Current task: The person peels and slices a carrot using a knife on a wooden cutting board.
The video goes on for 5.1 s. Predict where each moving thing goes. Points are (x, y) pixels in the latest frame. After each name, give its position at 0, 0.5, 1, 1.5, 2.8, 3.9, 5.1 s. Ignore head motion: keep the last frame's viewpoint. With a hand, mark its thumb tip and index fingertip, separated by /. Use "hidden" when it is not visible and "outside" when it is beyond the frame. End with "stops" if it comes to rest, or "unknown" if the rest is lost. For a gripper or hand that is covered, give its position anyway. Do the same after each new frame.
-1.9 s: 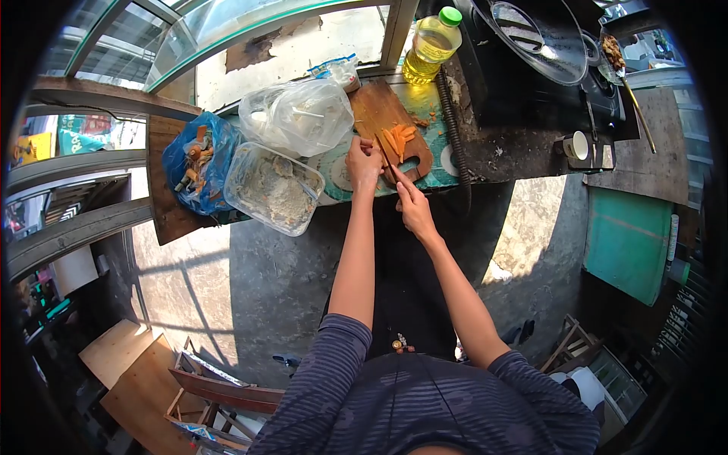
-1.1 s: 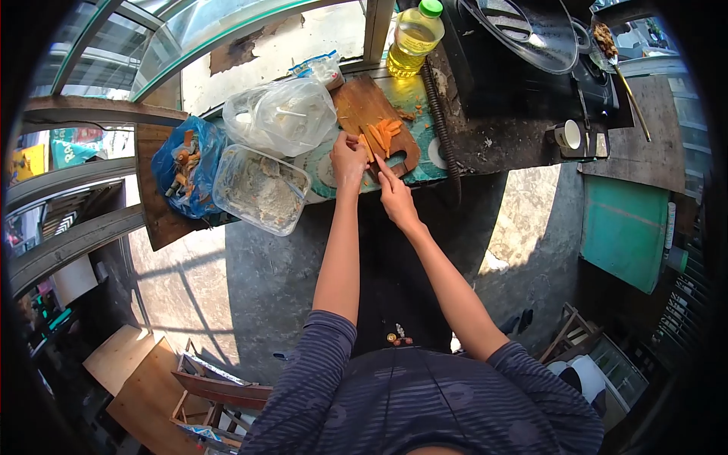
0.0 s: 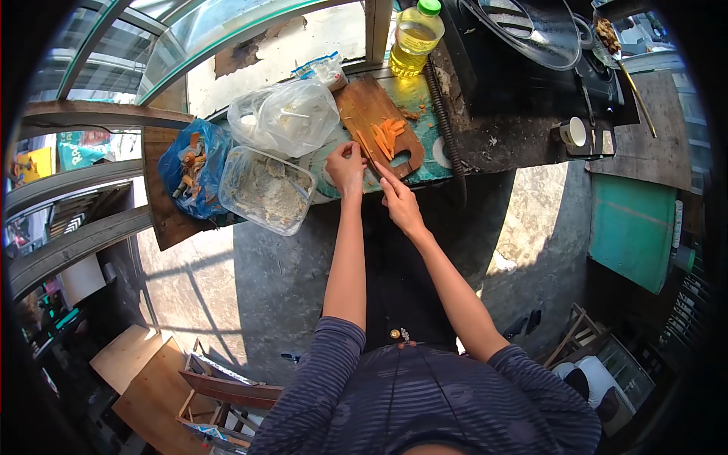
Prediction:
right hand: (381, 179)/(377, 165) (390, 177)/(386, 163) (395, 172)/(391, 162) (392, 180)/(384, 169) (394, 174)/(387, 163) (390, 169)/(384, 155) (386, 178)/(378, 167)

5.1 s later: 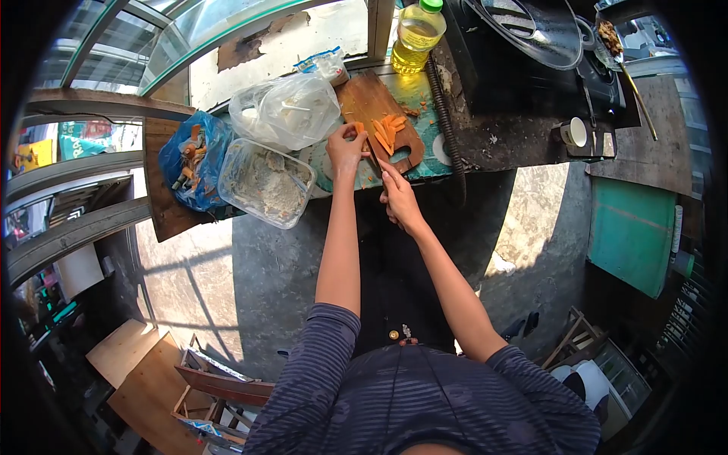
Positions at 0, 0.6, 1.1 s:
small kitchen knife: (374, 157) (387, 150) (376, 154)
right hand: (385, 173)/(378, 162) (401, 171)/(394, 160) (392, 175)/(385, 160)

